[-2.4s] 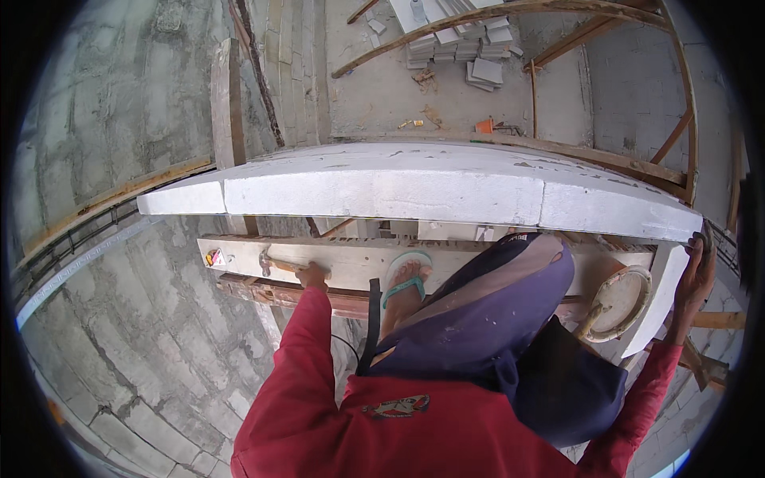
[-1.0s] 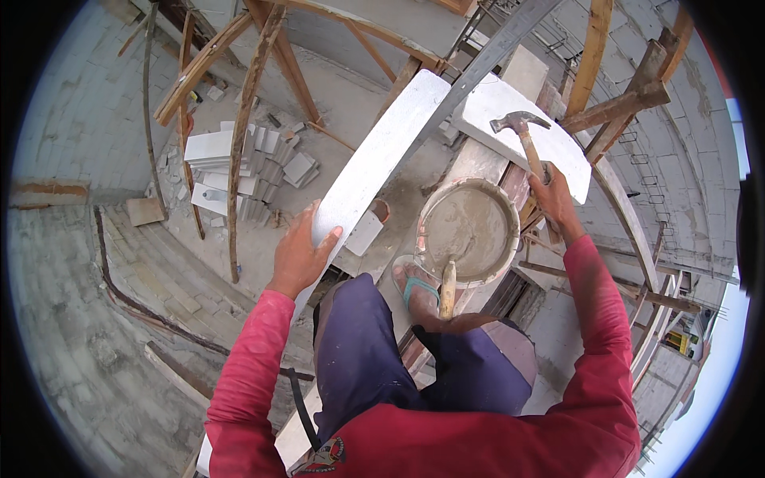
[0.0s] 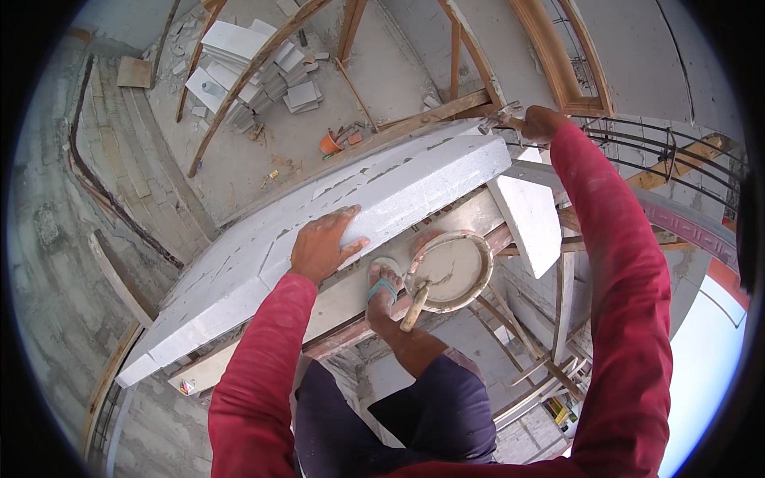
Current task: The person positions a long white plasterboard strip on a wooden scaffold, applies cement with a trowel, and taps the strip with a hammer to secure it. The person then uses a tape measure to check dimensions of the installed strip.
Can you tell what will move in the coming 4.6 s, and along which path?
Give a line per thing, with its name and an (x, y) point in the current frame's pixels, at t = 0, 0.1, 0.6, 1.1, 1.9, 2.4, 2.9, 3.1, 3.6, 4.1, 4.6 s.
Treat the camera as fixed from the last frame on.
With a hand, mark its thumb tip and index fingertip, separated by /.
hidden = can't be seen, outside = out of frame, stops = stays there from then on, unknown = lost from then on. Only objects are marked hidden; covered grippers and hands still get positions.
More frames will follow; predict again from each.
claw hammer with wooden handle: (509, 121) (507, 122) (502, 127) (495, 131) (505, 123) (502, 114) (478, 208) (426, 306) (422, 398) (466, 413) (498, 314)
left hand: (366, 241)/(355, 207) (366, 243)/(354, 209) (369, 243)/(356, 208) (367, 242)/(355, 208) (366, 243)/(355, 209) (366, 241)/(355, 207) (292, 270)/(285, 239) (273, 269)/(266, 241) (209, 396)/(194, 374) (196, 461)/(193, 446) outside/(257, 474)
right hand: (529, 128)/(530, 127) (524, 134)/(527, 132) (528, 141)/(524, 138) (526, 138)/(518, 133) (517, 127)/(524, 124) (515, 117)/(522, 115) (461, 253)/(476, 241) (405, 348)/(414, 336) (407, 420)/(413, 413) (458, 426)/(468, 421) (499, 348)/(515, 320)

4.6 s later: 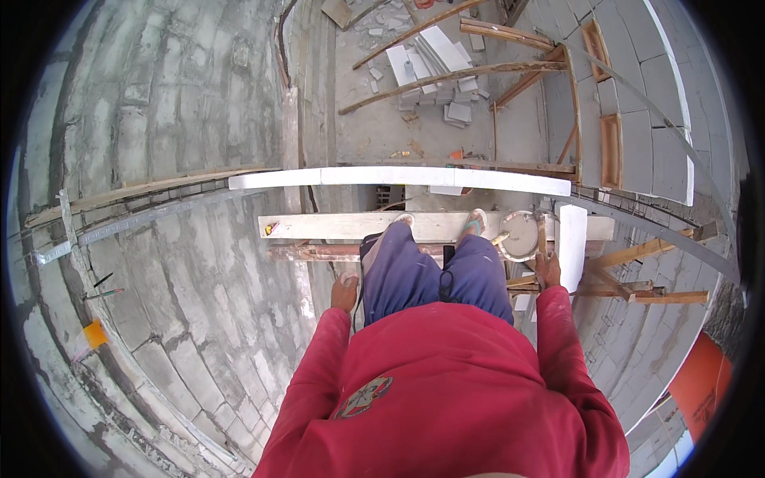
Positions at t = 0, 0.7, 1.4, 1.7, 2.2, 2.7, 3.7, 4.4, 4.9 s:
claw hammer with wooden handle: (543, 239) (543, 255) (543, 198) (542, 217) (522, 248) (517, 237) (436, 224) (455, 214) (449, 203)
left hand: (356, 274)/(355, 271) (371, 271)/(370, 270) (394, 283)/(391, 282) (396, 255)/(394, 255) (412, 176)/(407, 185) (372, 207)/(369, 215) (111, 227)/(107, 233) (110, 231)/(111, 231) (289, 288)/(284, 290)
right hand: (538, 253)/(547, 253) (543, 267)/(553, 264) (548, 211)/(554, 212) (545, 231)/(551, 228) (526, 273)/(535, 269) (501, 257)/(514, 248) (439, 246)/(453, 242) (457, 236)/(466, 238) (452, 223)/(466, 223)

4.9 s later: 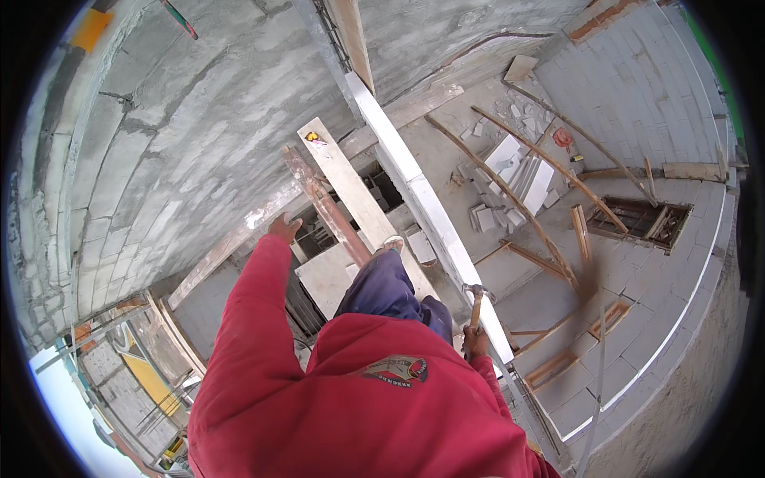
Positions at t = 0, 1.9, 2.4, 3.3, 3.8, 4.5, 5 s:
claw hammer with wooden handle: (476, 312) (477, 336) (479, 334) (480, 335) (477, 335) (438, 360) (424, 338)
left hand: (300, 220)/(287, 212) (314, 351)/(312, 349) (326, 338)/(323, 336) (346, 317)/(342, 312) (348, 312)/(347, 309) (329, 276)/(327, 272) (334, 240)/(332, 237)
right hand: (465, 326)/(468, 331) (470, 347)/(471, 352) (473, 342)/(472, 348) (473, 343)/(471, 350) (470, 348)/(468, 351) (429, 367)/(423, 369) (421, 344)/(413, 349)

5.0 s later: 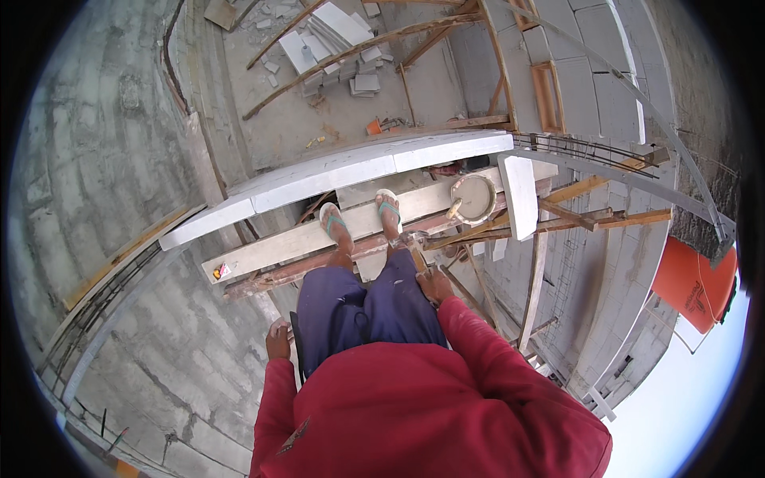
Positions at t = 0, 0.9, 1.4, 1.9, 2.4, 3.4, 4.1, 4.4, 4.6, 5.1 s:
claw hammer with wooden handle: (418, 259) (431, 270) (425, 258) (471, 221) (513, 186) (513, 178) stops
left hand: (282, 322)/(283, 318) (257, 276)/(258, 270) (238, 256)/(238, 250) (280, 238)/(273, 232) (333, 244)/(320, 241) (388, 240)/(382, 228) (386, 243)/(381, 230) (394, 238)/(390, 224) (400, 237)/(396, 224) (426, 208)/(425, 201)
right hand: (419, 272)/(424, 276) (418, 282)/(423, 283) (413, 267)/(416, 269) (456, 233)/(453, 233) (504, 178)/(498, 180) (439, 248)/(437, 254) (414, 260)/(411, 267) (415, 258)/(411, 265) (413, 256)/(405, 262) (424, 251)/(424, 257)

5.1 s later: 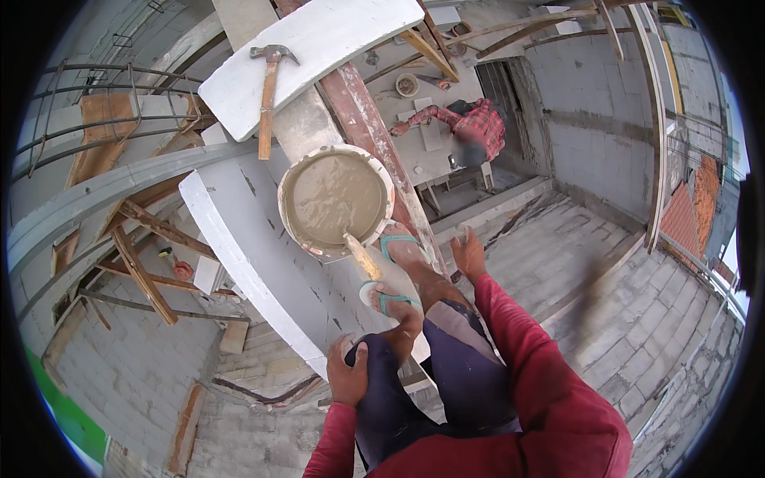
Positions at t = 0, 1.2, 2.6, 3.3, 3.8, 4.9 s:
tape measure with yellow blade: hidden (453, 172) (310, 333) (282, 342) (275, 358) (336, 462)
left hand: (363, 348)/(353, 338) (291, 251)/(277, 235) (318, 326)/(297, 309) (274, 325)/(280, 321) (256, 351)/(265, 347) (317, 449)/(329, 448)
right hand: (452, 237)/(464, 227) (461, 161)/(455, 162) (318, 330)/(305, 309) (215, 271)/(235, 259) (196, 113)/(191, 98) (487, 262)/(492, 245)

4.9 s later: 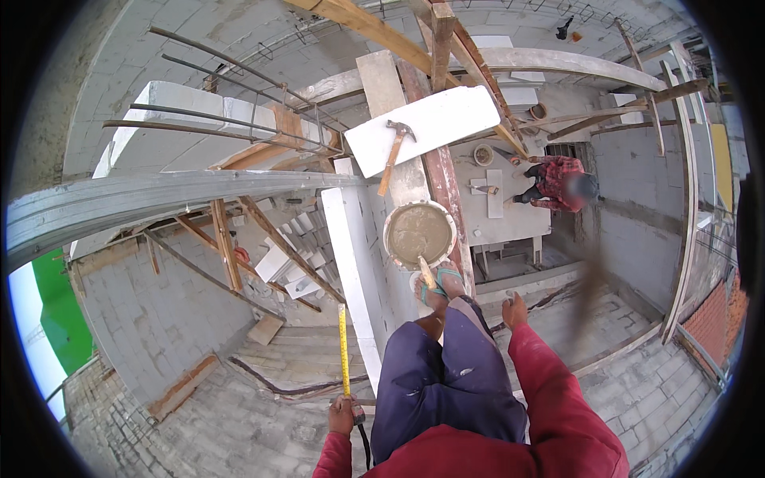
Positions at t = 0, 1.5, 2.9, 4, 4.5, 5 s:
tape measure with yellow blade: (355, 412) (361, 383) (319, 368) (324, 269) (339, 264) (344, 262)
left hand: (346, 397)/(355, 400) (354, 368)/(366, 371) (306, 351)/(317, 352) (319, 256)/(326, 257) (330, 251)/(339, 251) (334, 248)/(342, 248)
right hand: (503, 299)/(510, 289) (430, 216)/(433, 206) (330, 146)/(343, 122) (452, 268)/(458, 244) (453, 266)/(462, 246) (455, 277)/(463, 251)

